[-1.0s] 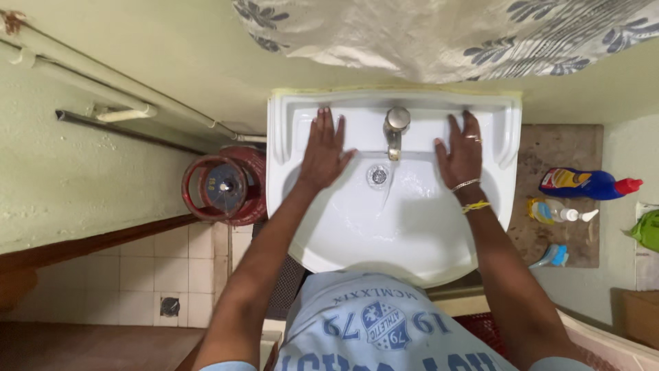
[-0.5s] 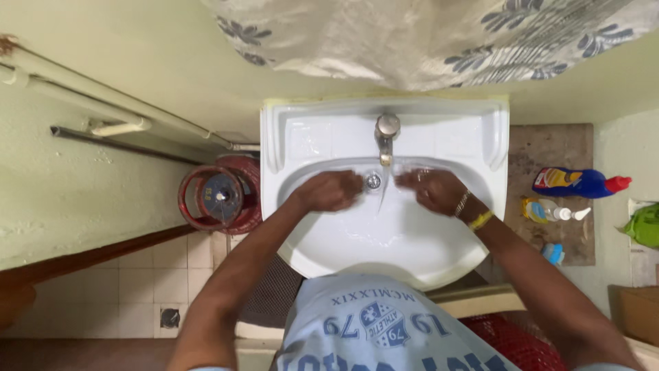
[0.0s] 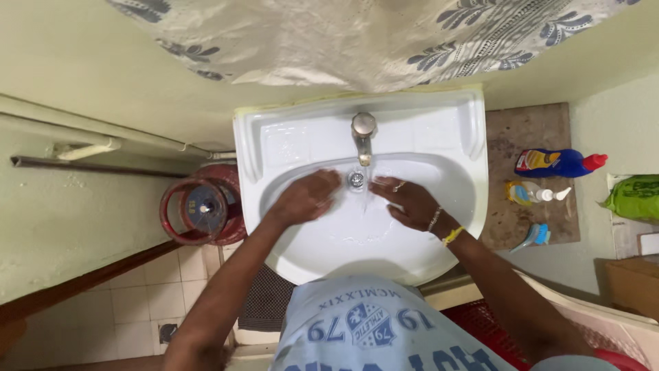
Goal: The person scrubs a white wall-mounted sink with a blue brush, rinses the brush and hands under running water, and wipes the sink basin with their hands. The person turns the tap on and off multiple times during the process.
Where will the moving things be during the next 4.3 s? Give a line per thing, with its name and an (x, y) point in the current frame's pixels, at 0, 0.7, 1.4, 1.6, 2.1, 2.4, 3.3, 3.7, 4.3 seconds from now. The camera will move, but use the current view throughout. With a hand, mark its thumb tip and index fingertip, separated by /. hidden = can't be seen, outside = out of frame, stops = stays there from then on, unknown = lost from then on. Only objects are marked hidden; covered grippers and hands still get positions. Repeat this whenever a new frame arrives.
left hand: (337, 197)/(347, 172) (333, 184)/(340, 183) (337, 199)/(342, 195) (315, 184)/(318, 175) (288, 196)/(291, 184) (284, 263)/(293, 218) (361, 283)/(347, 250) (345, 212)/(349, 213) (377, 190)/(380, 188)
right hand: (393, 193)/(375, 177) (370, 186)/(368, 195) (369, 237)/(364, 241) (377, 175)/(368, 178) (317, 238)/(305, 232) (454, 238)/(441, 192) (372, 285)/(378, 257) (351, 211)/(357, 212) (394, 183)/(395, 180)

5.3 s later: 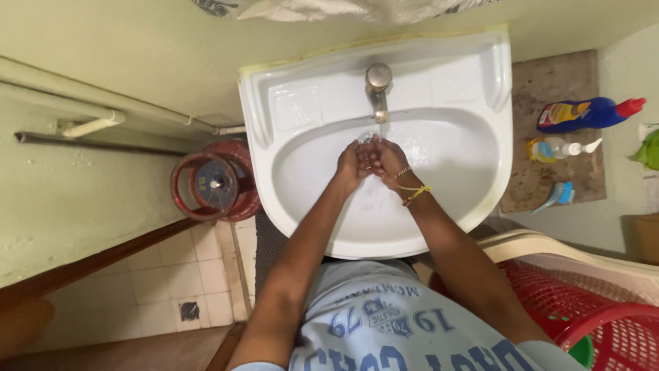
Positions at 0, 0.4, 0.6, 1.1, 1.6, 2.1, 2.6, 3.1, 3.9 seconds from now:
round metal tap knob: (379, 76) (379, 76) (379, 76) (364, 71) (361, 72) (363, 71) (366, 72) (374, 76) (374, 76)
left hand: (356, 141)/(372, 148) (390, 140)/(394, 143) (364, 174)/(358, 155) (344, 177)/(340, 165) (347, 176)/(345, 164) (348, 178)/(348, 168) (356, 180)/(356, 171) (361, 178)/(361, 177) (368, 199)/(382, 179)
right hand: (377, 139)/(371, 149) (405, 144)/(396, 130) (397, 111)/(390, 88) (342, 71)/(382, 75) (355, 82)/(373, 65) (357, 66)/(376, 65) (355, 60)/(378, 65) (408, 166)/(402, 163) (411, 189)/(410, 155)

